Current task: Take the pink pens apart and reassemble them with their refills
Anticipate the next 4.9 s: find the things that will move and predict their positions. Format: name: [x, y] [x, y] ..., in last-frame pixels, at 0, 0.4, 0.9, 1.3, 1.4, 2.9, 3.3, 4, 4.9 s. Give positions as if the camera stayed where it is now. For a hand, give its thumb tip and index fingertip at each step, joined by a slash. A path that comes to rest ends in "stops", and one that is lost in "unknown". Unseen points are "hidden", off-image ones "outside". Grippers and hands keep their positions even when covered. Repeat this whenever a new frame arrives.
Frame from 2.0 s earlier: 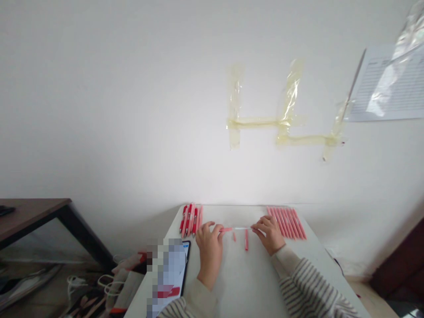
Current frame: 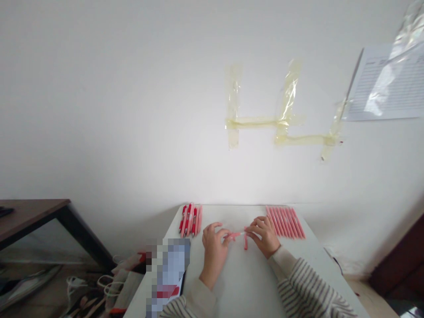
pink pen front barrel: [232, 236] [229, 234] [220, 231] [218, 231] [218, 231] [217, 229] [217, 229] hidden hidden
white pen refill: [241, 232] [239, 228] [226, 224] [221, 223] stops
small pink pen plunger: [234, 238] [234, 238] [234, 238] [234, 238] [234, 238] [232, 236] [232, 237] [228, 235] [225, 234]
left hand: [230, 236]/[231, 234] [227, 233]/[228, 233] [216, 233]/[216, 233] [215, 235]/[214, 234] [215, 235]/[213, 234] [232, 239]/[232, 240] [231, 237]/[230, 240] [222, 237]/[224, 236] [220, 236]/[221, 233]
right hand: [248, 232]/[245, 230] [250, 230]/[246, 219] [252, 229]/[247, 220] [253, 230]/[246, 223] [253, 230]/[246, 223] [251, 230]/[245, 226] [251, 230]/[245, 227] [243, 231]/[239, 231] [239, 234]/[237, 234]

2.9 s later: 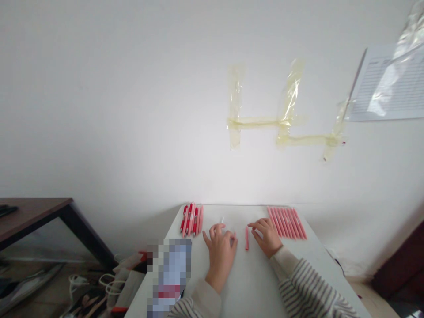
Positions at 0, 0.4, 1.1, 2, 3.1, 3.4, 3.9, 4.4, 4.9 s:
left hand: [234, 239]/[234, 239] [234, 237]/[232, 240] [224, 237]/[226, 236] [222, 236]/[223, 233] [223, 236]/[224, 234] [224, 236]/[224, 234] [225, 234]/[226, 234] [231, 237]/[232, 236] [233, 237]/[234, 236]
right hand: [253, 230]/[247, 226] [253, 230]/[246, 226] [245, 231]/[241, 231] [240, 234]/[239, 233] [243, 237]/[242, 238] [240, 236]/[241, 237] [243, 231]/[241, 232] stops

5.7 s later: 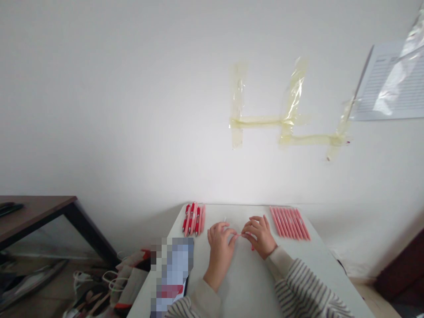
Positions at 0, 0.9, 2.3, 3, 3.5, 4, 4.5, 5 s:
pink pen rear barrel with clip: [252, 243] [252, 243] [252, 243] [250, 239] [250, 229] [247, 231] [245, 232] [246, 225]
right hand: [243, 233]/[242, 234] [244, 232]/[243, 233] [244, 232]/[243, 234] [253, 233]/[247, 234] [256, 228]/[252, 227] [252, 229]/[248, 229] [249, 231]/[246, 230] [249, 228]/[246, 226]

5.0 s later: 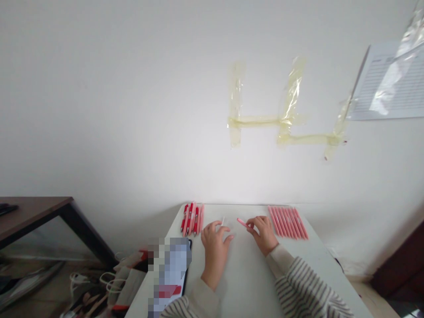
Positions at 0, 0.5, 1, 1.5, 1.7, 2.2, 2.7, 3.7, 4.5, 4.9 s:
white pen refill: [223, 221] [222, 221] [228, 221] [230, 218] [233, 219] [235, 220] [235, 219] [234, 218] [235, 221] [235, 225]
left hand: [229, 236]/[229, 231] [220, 233]/[219, 230] [221, 231]/[221, 233] [223, 229]/[223, 229] [224, 230]/[225, 229] [225, 230]/[226, 229] [225, 229]/[226, 229] [225, 230]/[226, 229] stops

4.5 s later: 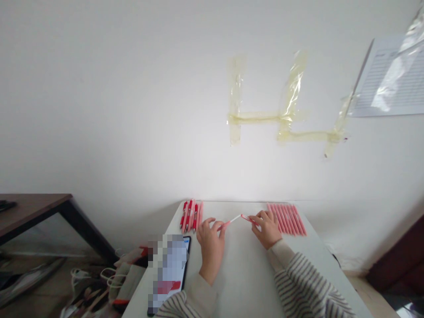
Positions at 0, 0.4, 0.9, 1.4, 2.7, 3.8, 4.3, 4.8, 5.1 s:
pink pen rear barrel with clip: [248, 219] [247, 221] [246, 221] [243, 224] stops

